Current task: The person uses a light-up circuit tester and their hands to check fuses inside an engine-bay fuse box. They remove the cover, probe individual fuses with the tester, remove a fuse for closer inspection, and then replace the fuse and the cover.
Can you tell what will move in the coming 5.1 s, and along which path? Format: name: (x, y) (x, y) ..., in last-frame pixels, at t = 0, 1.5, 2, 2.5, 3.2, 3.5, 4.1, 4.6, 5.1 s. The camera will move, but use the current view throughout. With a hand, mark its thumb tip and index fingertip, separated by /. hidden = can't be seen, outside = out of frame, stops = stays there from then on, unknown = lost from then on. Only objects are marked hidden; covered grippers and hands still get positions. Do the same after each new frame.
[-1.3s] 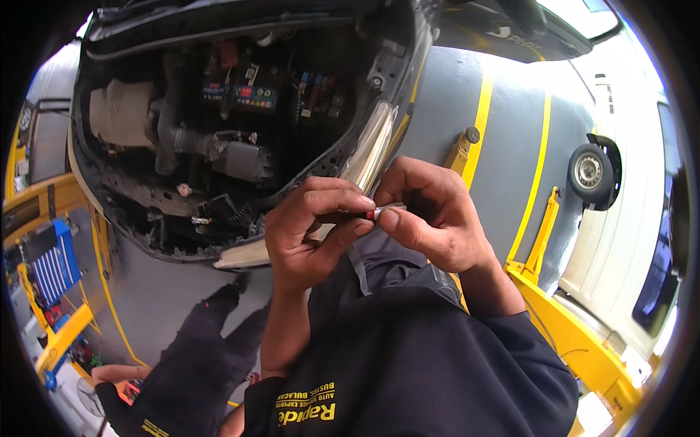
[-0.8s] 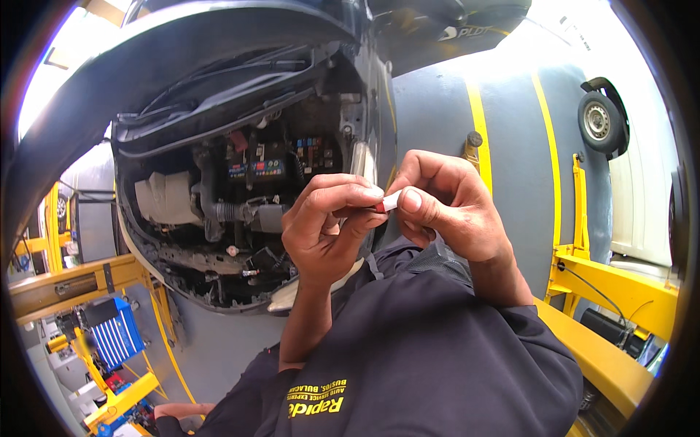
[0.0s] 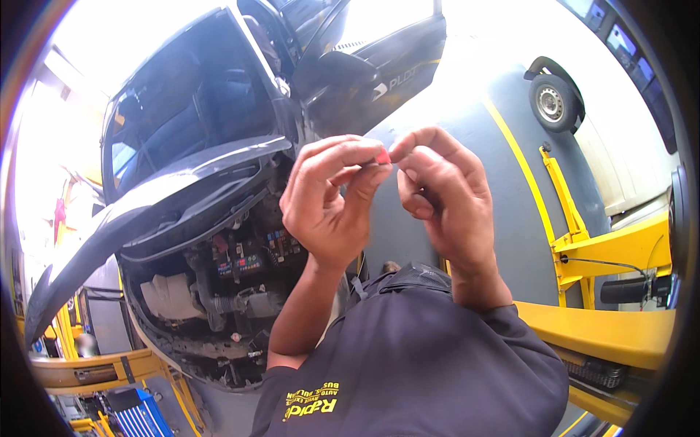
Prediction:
small red blade fuse: (383, 158) outside outside outside outside outside (366, 145) (366, 195) (368, 210)
white plastic fuse puller: hidden (587, 36) (592, 27) (557, 9) (490, 17) (488, 18) (416, 129) (408, 186) (407, 196)
left hand: (386, 163)/(363, 144) outside outside outside outside outside (365, 152)/(358, 129) (366, 201)/(356, 187) (369, 214)/(355, 201)
right hand: (421, 154)/(400, 154) outside outside outside outside outside (379, 130)/(370, 137) (385, 191)/(372, 188) (380, 207)/(370, 202)

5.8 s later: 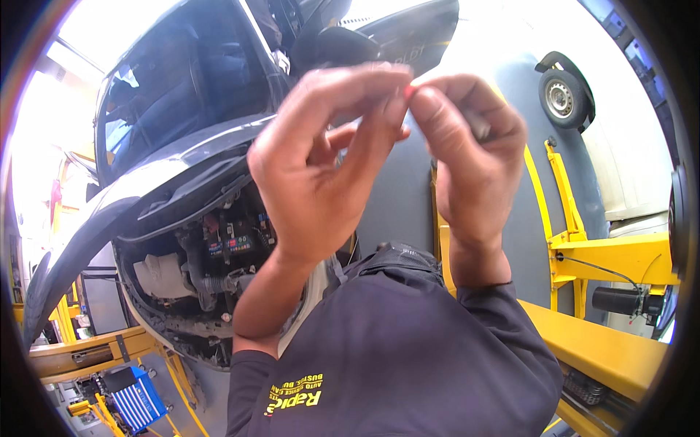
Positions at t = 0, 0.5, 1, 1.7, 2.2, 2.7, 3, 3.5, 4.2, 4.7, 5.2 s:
white plastic fuse puller: (477, 125) hidden (348, 242) hidden hidden hidden hidden hidden hidden hidden hidden

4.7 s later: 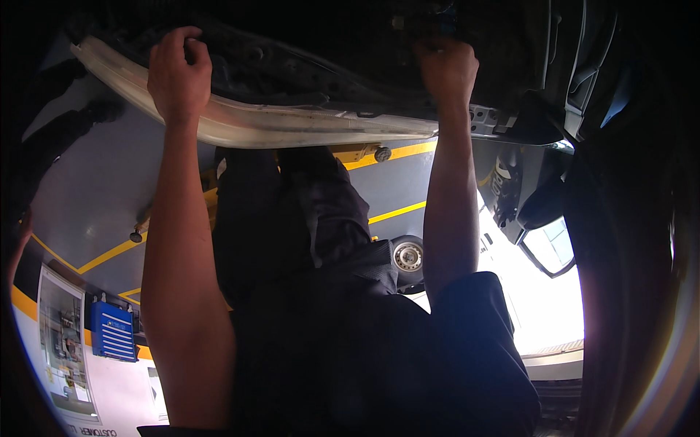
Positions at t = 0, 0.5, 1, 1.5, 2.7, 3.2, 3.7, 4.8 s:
right hand: (424, 45)/(425, 40) (426, 46)/(429, 40) (426, 44)/(441, 45) (426, 45)/(447, 48) (430, 48)/(433, 38) (424, 50)/(428, 44) (417, 44)/(424, 38) (442, 55)/(450, 57)

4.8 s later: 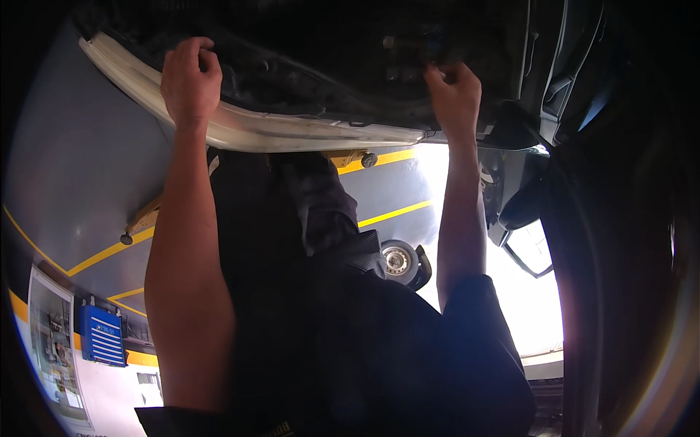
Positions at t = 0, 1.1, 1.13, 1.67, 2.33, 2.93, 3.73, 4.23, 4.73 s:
small red blade fuse: hidden (438, 435) (445, 436) outside outside hidden hidden hidden hidden
left hand: (207, 47)/(211, 39) (432, 426)/outside (440, 428)/outside outside outside (488, 431)/(495, 424) (244, 41)/(244, 39) (237, 42)/(235, 39) (235, 43)/(232, 39)
right hand: (430, 69)/(437, 70) outside/(438, 428) outside/(442, 431) outside outside (481, 427)/(482, 423) (420, 75)/(425, 74) (416, 61)/(418, 60) (418, 59)/(421, 53)

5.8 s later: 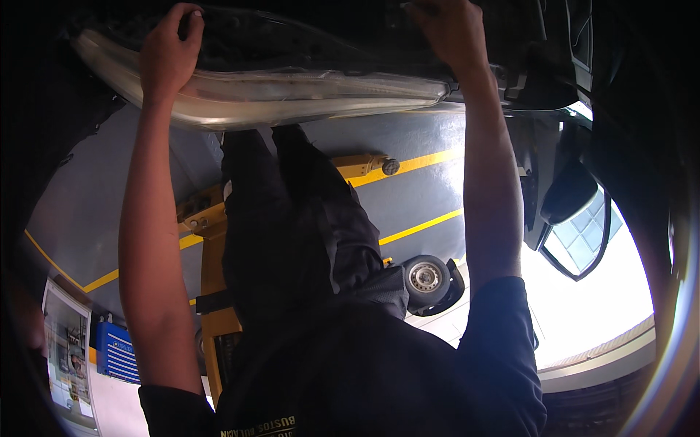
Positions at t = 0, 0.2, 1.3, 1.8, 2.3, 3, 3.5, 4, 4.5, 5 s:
white plastic fuse puller: hidden hidden hidden outside (421, 1) (405, 10) (404, 12) (410, 12) hidden hidden
left hand: (200, 13)/(198, 8) outside (386, 9)/outside (395, 7)/outside (394, 10)/outside (280, 5)/outside (279, 7)/outside (284, 3)/outside outside (247, 8)/outside
right hand: (413, 6)/(419, 0) (414, 4)/outside (426, 6)/outside outside (414, 10)/(419, 7) (412, 11)/(414, 8) (418, 14)/(418, 9) (411, 10)/(420, 9) (410, 5)/(421, 1) (499, 19)/(504, 24)

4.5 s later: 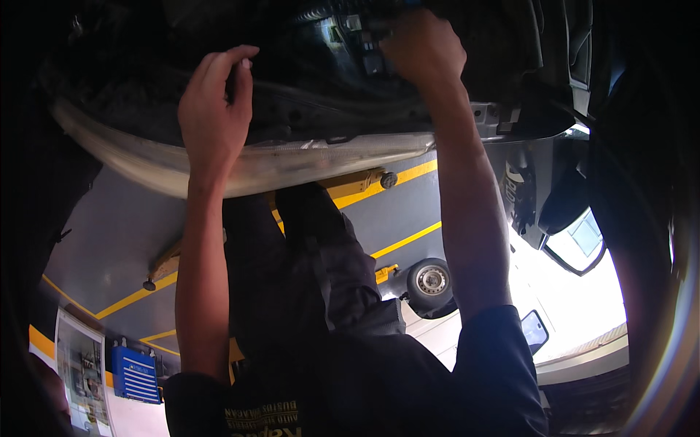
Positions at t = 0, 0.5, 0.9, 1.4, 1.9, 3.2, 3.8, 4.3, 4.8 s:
left hand: (248, 60)/(254, 49) (209, 82)/(215, 66) (256, 127)/(253, 119) (257, 124)/(256, 125) (406, 243)/(405, 239) (362, 245)/(363, 243) (385, 240)/(386, 239) (349, 237)/(352, 237) (355, 237)/(358, 239)
right hand: (390, 35)/(401, 27) (489, 49)/(494, 52) (390, 86)/(402, 87) (387, 91)/(404, 86) (397, 96)/(413, 103) (367, 115)/(386, 107) (406, 111)/(422, 98) (333, 119)/(354, 84) (345, 125)/(355, 81)

